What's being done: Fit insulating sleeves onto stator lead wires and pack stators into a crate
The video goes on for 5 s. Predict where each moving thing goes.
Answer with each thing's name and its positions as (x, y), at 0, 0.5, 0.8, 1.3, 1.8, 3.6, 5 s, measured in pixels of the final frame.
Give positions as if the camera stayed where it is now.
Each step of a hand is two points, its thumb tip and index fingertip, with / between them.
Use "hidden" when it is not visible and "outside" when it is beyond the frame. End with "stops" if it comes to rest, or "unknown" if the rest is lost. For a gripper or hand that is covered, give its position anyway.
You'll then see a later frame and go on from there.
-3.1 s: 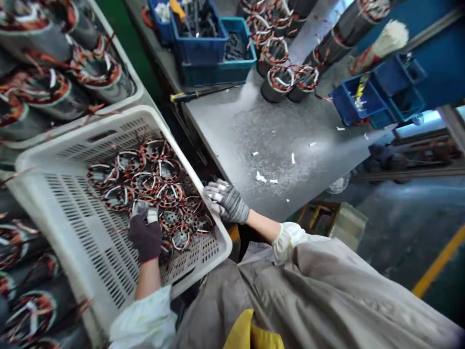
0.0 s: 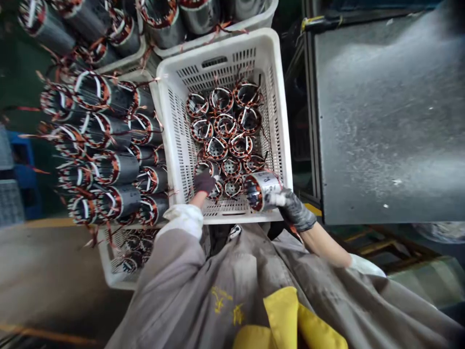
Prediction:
copper-wound stator: (261, 190) (234, 172) hidden hidden hidden hidden hidden
copper-wound stator: hidden hidden hidden hidden hidden (372, 127) (377, 118)
copper-wound stator: hidden hidden hidden hidden hidden (448, 117) outside
copper-wound stator: hidden hidden hidden outside outside (437, 166) (393, 167)
left hand: (217, 178)/(212, 174) (219, 178)/(214, 171) (219, 174)/(216, 176) (349, 149)/(340, 135) (346, 144)/(350, 129) (371, 155)/(375, 121) (364, 147)/(352, 117)
right hand: (263, 194)/(261, 194) (228, 175)/(225, 174) unknown

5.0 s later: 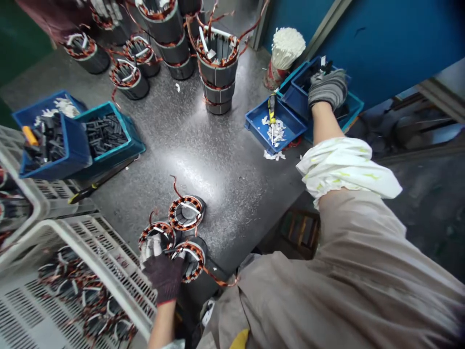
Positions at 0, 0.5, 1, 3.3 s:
copper-wound stator: (158, 241) (162, 241) (159, 252) (172, 232)
green and black marker pen: hidden hidden (204, 298) (173, 239)
left hand: (178, 248)/(155, 237) (185, 251)/(162, 236) (192, 329)/(182, 298) (170, 251)/(164, 242)

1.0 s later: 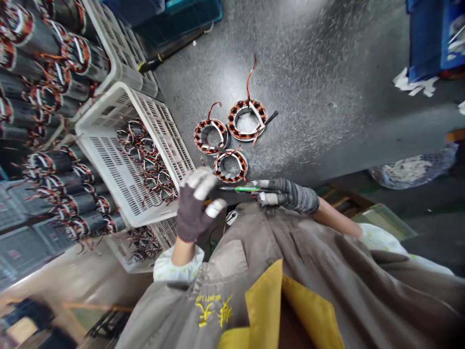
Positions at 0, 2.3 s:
green and black marker pen: (242, 189) (220, 138)
left hand: (223, 204)/(221, 182) (209, 154)/(205, 145)
right hand: (261, 195)/(251, 191) (210, 141)/(210, 138)

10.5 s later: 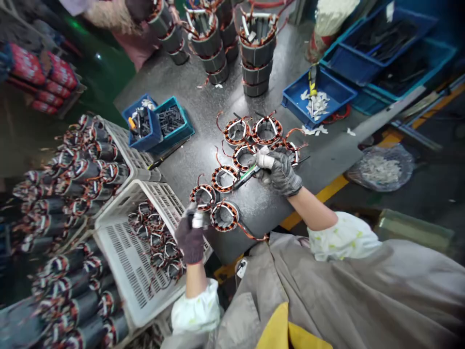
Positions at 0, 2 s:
left hand: (216, 209)/(212, 204) (228, 224)/(223, 216)
right hand: (253, 155)/(256, 162) (260, 182)/(254, 183)

